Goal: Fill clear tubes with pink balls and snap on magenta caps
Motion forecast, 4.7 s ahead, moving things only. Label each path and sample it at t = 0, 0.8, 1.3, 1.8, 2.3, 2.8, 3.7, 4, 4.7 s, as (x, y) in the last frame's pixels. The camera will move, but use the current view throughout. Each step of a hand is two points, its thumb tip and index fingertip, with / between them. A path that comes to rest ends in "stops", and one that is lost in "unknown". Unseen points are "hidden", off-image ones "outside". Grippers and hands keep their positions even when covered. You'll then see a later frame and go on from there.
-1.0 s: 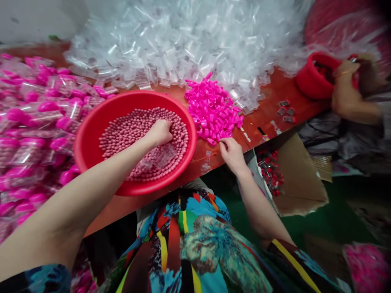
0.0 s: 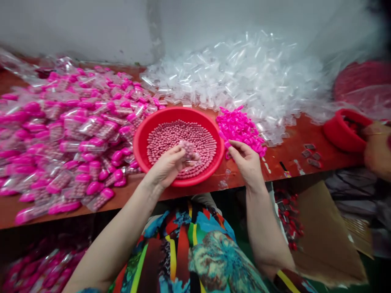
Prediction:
clear plastic tube: (189, 152) (184, 155) (189, 162) (185, 158) (182, 156) (110, 125) stops
magenta flip cap: (227, 145) (185, 145) (196, 157) (188, 148) (186, 147) (97, 122) stops
clear plastic tube: hidden hidden hidden hidden hidden (182, 146) (168, 135) (181, 147) (191, 155)
left hand: (188, 151)/(190, 149) (188, 151)/(190, 151) (193, 156)/(194, 160) (188, 149)/(189, 154) (186, 147)/(187, 150) (156, 125)/(156, 121) (170, 135)/(170, 132) (180, 145)/(183, 143) (192, 145)/(193, 146)
right hand: (228, 148)/(227, 143) (190, 149)/(184, 148) (194, 135)/(186, 139) (178, 164)/(186, 144) (177, 163)/(182, 143) (186, 146)/(187, 145) (171, 141)/(172, 135) (189, 142)/(182, 136) (231, 148)/(228, 148)

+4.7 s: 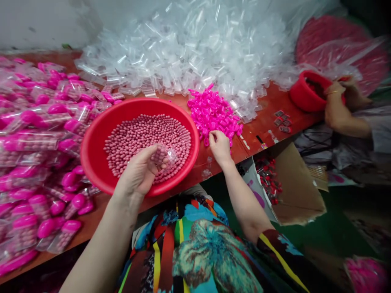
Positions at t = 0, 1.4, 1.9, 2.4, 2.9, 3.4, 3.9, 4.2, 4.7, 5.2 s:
clear plastic tube: (160, 158) (169, 153) (170, 155) (171, 157) (172, 156) (171, 158) (174, 161) (168, 156) (171, 158) (175, 159)
magenta flip cap: (212, 135) (151, 145) (147, 147) (145, 147) (143, 144) (143, 144) (156, 149) (148, 140) (151, 144) (155, 146)
right hand: (208, 136)/(205, 136) (166, 145)/(163, 143) (163, 145)/(162, 149) (162, 146)/(157, 149) (165, 143)/(161, 144) (161, 146)/(155, 149) (163, 124)/(154, 128) (150, 170)/(153, 134) (154, 168)/(154, 135) (159, 161)/(161, 140)

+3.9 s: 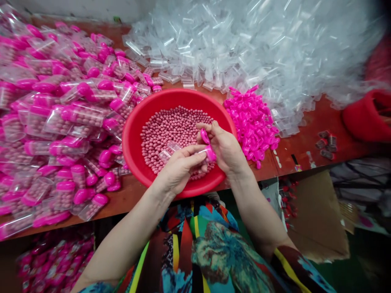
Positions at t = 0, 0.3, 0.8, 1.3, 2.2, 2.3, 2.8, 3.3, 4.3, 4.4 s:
clear plastic tube: (202, 160) (196, 153) (198, 156) (201, 157) (145, 125) (137, 121) (91, 95) stops
magenta flip cap: (210, 153) (201, 141) (205, 145) (203, 146) hidden hidden hidden hidden (64, 92) (64, 92)
clear plastic tube: hidden hidden hidden hidden hidden hidden (182, 144) (217, 141) (198, 161) (199, 161)
magenta flip cap: hidden hidden hidden hidden hidden hidden hidden hidden (209, 140) (201, 141)
left hand: (210, 154)/(210, 152) (201, 146)/(202, 144) (204, 148)/(207, 154) (209, 149)/(209, 153) (100, 88)/(101, 69) (126, 98)/(125, 81) (178, 145)/(178, 150) (219, 138)/(215, 139) (203, 158)/(206, 154) (202, 158)/(205, 153)
right hand: (215, 124)/(199, 125) (188, 169)/(200, 133) (192, 167)/(207, 136) (196, 160)/(204, 140) (214, 145)/(215, 132) (215, 146)/(213, 136) (205, 151)/(197, 149) (237, 148)/(229, 141) (204, 149)/(204, 138) (202, 149)/(197, 136)

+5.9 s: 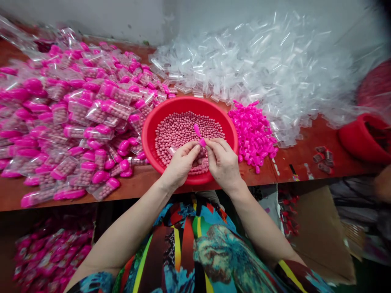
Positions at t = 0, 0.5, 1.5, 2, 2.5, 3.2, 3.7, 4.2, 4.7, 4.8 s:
clear plastic tube: hidden hidden hidden hidden (203, 147) (196, 133) (223, 143) (200, 152) (197, 155) (196, 157)
magenta flip cap: hidden hidden hidden hidden hidden hidden hidden (222, 134) (206, 145) (204, 146)
left hand: (206, 146)/(206, 148) (207, 147)/(209, 147) (208, 147)/(208, 151) (210, 153)/(205, 145) (176, 127)/(176, 122) (197, 137)/(196, 138) (226, 149)/(224, 147) (200, 144)/(208, 146) (201, 146)/(203, 152) (201, 147)/(203, 153)
right hand: (208, 147)/(201, 143) (212, 148)/(204, 145) (193, 162)/(206, 133) (198, 160)/(202, 140) (207, 148)/(201, 144) (235, 150)/(232, 143) (240, 152)/(238, 151) (222, 142)/(222, 127) (210, 152)/(201, 143) (211, 151)/(201, 145)

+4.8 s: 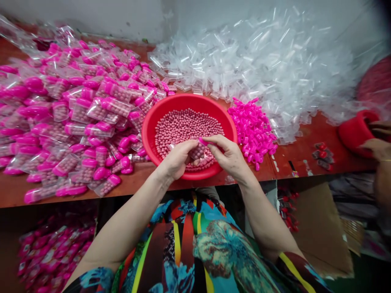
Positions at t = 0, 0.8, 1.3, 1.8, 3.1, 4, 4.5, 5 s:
clear plastic tube: hidden hidden hidden hidden (188, 151) (207, 127) (224, 132) (210, 145)
left hand: (200, 143)/(202, 148) (203, 140)/(204, 143) (211, 148)/(211, 151) (211, 155)/(211, 159) (146, 99)/(147, 94) (203, 131)/(207, 132) (226, 136)/(223, 135) (212, 151)/(215, 143)
right hand: (210, 146)/(201, 141) (206, 141)/(198, 138) (223, 119)/(199, 119) (196, 131)/(182, 127) (187, 153)/(189, 146) (259, 135)/(256, 131) (234, 142)/(229, 140) (245, 138)/(250, 139)

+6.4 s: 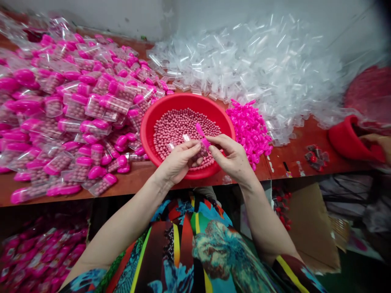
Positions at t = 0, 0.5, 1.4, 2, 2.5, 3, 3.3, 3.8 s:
clear plastic tube: (200, 153) (202, 155) (197, 149) (194, 148) hidden hidden hidden hidden
clear plastic tube: (186, 138) (186, 138) (186, 138) (186, 138) (184, 137) (180, 126) (182, 130) (172, 138)
left hand: (206, 146)/(207, 146) (211, 149)/(209, 150) (200, 139)/(201, 143) (207, 143)/(204, 142) (154, 110)/(148, 100) (182, 131)/(180, 123) (181, 129)/(177, 130) (148, 114)/(147, 112)
right hand: (211, 147)/(203, 141) (211, 135)/(201, 135) (190, 155)/(200, 132) (190, 154)/(195, 137) (188, 143)/(181, 142) (185, 132)/(178, 119) (181, 135)/(178, 123) (176, 139)/(173, 141)

